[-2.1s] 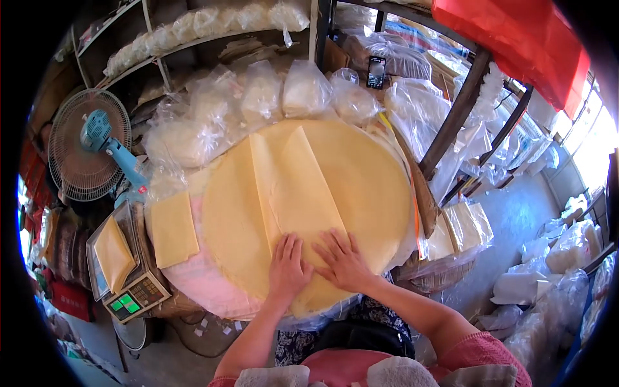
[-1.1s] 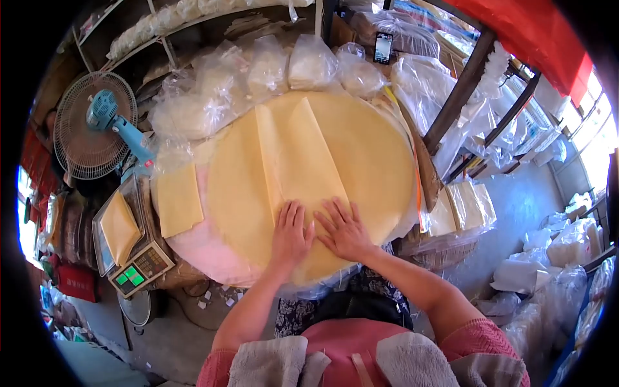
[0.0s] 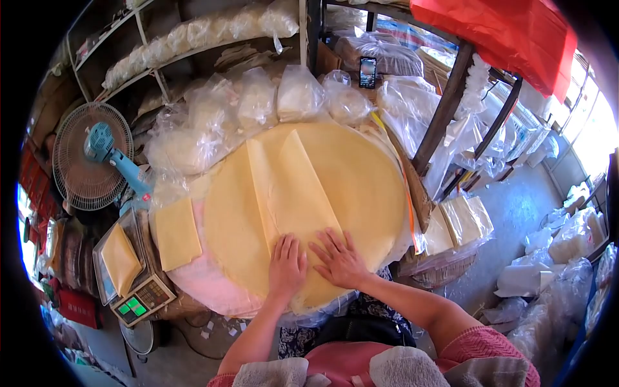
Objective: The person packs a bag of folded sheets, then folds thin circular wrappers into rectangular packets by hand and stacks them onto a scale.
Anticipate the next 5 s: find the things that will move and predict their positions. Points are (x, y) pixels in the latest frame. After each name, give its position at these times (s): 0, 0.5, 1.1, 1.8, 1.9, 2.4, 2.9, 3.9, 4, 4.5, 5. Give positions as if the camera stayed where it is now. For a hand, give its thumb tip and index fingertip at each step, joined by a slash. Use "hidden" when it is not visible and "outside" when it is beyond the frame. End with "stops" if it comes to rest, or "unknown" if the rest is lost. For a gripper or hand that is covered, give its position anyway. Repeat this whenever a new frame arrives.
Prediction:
thin yellow wrapper sheet, folded: (295, 208) (294, 213) (292, 213) (298, 220) (299, 224) (307, 221) (310, 220) stops
right hand: (317, 267)/(313, 243) (318, 267)/(312, 244) (314, 244)/(321, 220) (362, 268)/(338, 258) (364, 268)/(338, 263) (351, 242)/(353, 244) (346, 239)/(354, 246) (325, 257)/(321, 235) (322, 256)/(318, 232) (336, 215)/(333, 200) (322, 164)/(325, 163)

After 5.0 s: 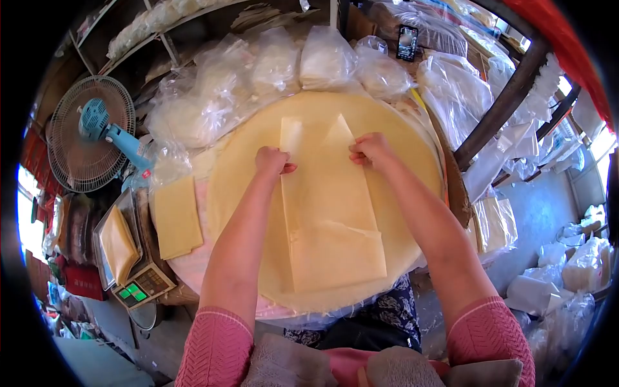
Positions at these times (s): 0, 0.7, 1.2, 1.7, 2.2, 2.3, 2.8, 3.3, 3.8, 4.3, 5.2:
thin yellow wrapper sheet, folded: (331, 205) (331, 222) (332, 215) (332, 220) (310, 244) (309, 243) (313, 237) (315, 245) (316, 260) (269, 261) (104, 242)
left hand: (288, 153)/(286, 155) (317, 217)/(315, 193) (326, 248)/(323, 218) (292, 255)/(304, 244) (271, 263)/(262, 265) (271, 257)/(263, 257) (299, 244)/(285, 216) (306, 246)/(289, 218) (294, 254)/(290, 238) (262, 301)/(250, 275) (102, 262)/(93, 253)
right hand: (351, 146)/(354, 145) (355, 205)/(331, 182) (326, 224)/(321, 199) (326, 225)/(320, 201) (366, 225)/(337, 235) (349, 230)/(339, 240) (342, 228)/(351, 216) (321, 243)/(315, 219) (304, 252)/(308, 230) (289, 262)/(298, 258) (308, 249)/(306, 229)

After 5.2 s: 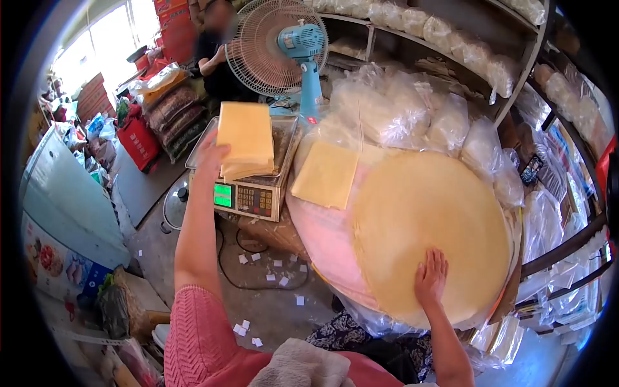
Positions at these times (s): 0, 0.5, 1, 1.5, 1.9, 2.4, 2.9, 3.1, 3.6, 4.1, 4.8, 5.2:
thin yellow wrapper sheet, folded: (246, 134) (248, 140) (251, 145) stops
thin round yellow wrapper sheet: (430, 232) (430, 232) (430, 232) (430, 232) (430, 242) (433, 244) (439, 236) (445, 225) (438, 243) (434, 243) (444, 235) (435, 240)
left hand: (227, 146)/(218, 131) (227, 156)/(219, 143) (507, 324)/(588, 287) (457, 334)/(501, 343) (395, 275)/(398, 255) (374, 308)/(384, 306) (413, 292)/(416, 285) (407, 296)/(419, 278) (375, 232)/(379, 232) (361, 224)/(360, 211) (425, 250)/(428, 225) (421, 250)/(412, 222)
right hand: (421, 266)/(430, 252) (422, 267)/(432, 253) (421, 270)/(431, 257) (419, 290)/(426, 276) (412, 311)/(418, 302) (418, 305)/(421, 302) (421, 302)/(440, 277) (450, 276)/(456, 259) (439, 318)/(440, 303) (471, 332)/(470, 325) (469, 320)/(468, 318) (493, 346)/(478, 314)

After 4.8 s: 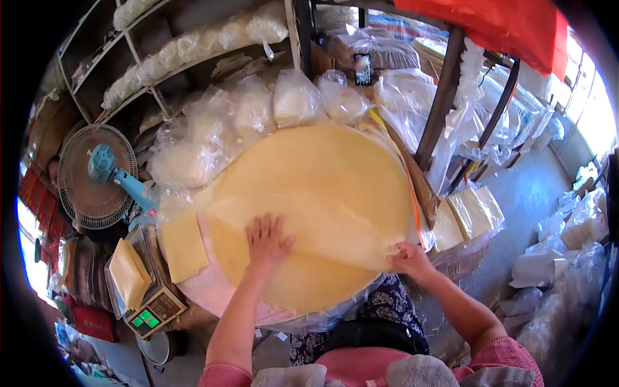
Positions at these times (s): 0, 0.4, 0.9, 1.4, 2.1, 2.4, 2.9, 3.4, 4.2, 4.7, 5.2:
thin round yellow wrapper sheet: (314, 201) (305, 222) (293, 227) (300, 215) (303, 213) (300, 206) (297, 203) (272, 230) (215, 249) (247, 241) (268, 277)
left hand: (290, 238)/(276, 217) (285, 242)/(260, 228) (291, 244)/(268, 227) (288, 237)/(267, 221) (284, 238)/(261, 219) (267, 215)/(242, 201) (273, 209)/(251, 192) (299, 250)/(287, 228) (280, 263)/(280, 245) (282, 261)/(282, 248) (272, 294)/(283, 275)
right hand: (388, 257)/(388, 254) (334, 336)/(300, 303) outside/(257, 326) outside/(208, 377) outside/(228, 320) (368, 185)/(384, 175) (377, 207)/(388, 207) (383, 221)/(383, 210) (303, 241)/(300, 214) (308, 233)/(313, 210) (348, 279)/(329, 268)

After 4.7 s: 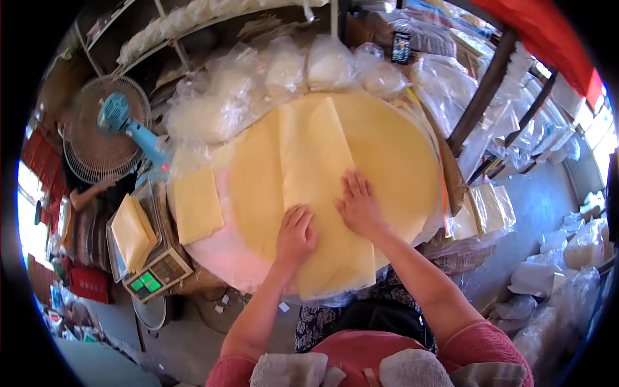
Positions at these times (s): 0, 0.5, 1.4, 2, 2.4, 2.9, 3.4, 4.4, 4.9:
thin round yellow wrapper sheet: (324, 195) (326, 198) (332, 189) (331, 184) (333, 188) (335, 189) (335, 203) stops
left hand: (307, 229)/(309, 214) (294, 263)/(308, 243) (333, 246)/(324, 220) (332, 233)/(324, 212) (292, 147)/(287, 142) (295, 147)/(295, 147) (289, 158)/(295, 155) (328, 205)/(322, 186) (308, 265)/(324, 237)
right hand: (337, 201)/(345, 178) (374, 255)/(356, 240) (372, 228)/(379, 216) (347, 232)/(346, 206) (365, 145)/(366, 144) (354, 135)/(356, 132) (361, 146)/(357, 141) (334, 203)/(329, 183) (335, 202)/(328, 184)

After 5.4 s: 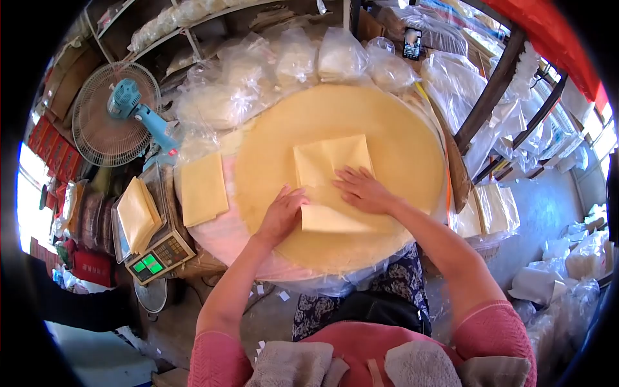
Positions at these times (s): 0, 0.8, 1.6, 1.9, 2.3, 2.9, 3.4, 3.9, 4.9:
thin yellow wrapper sheet, folded: (137, 213) (137, 213) (137, 213) (137, 213) (137, 213) (131, 193) (286, 181) (293, 192) (279, 199)
thin round yellow wrapper sheet: (338, 186) (336, 182) (332, 188) (304, 197) (303, 199) (303, 199) hidden hidden hidden
folded yellow wrapper packets: hidden hidden hidden hidden hidden (147, 225) (293, 236) (296, 237) hidden
left hand: (303, 209)/(304, 202) (310, 184)/(298, 165) (311, 189)/(299, 176) (282, 209)/(271, 205) (123, 217)/(111, 221) (125, 211)/(124, 202) (270, 202)/(268, 181) (281, 212)/(279, 192) (256, 217)/(251, 201)
right hand: (342, 197)/(335, 181) (365, 169)/(375, 180) (385, 182)/(391, 166) (384, 185)/(387, 170) (385, 185)/(384, 171) (384, 186)/(383, 170) (382, 187)/(384, 172) (381, 188)/(385, 172) (383, 188)/(380, 173)

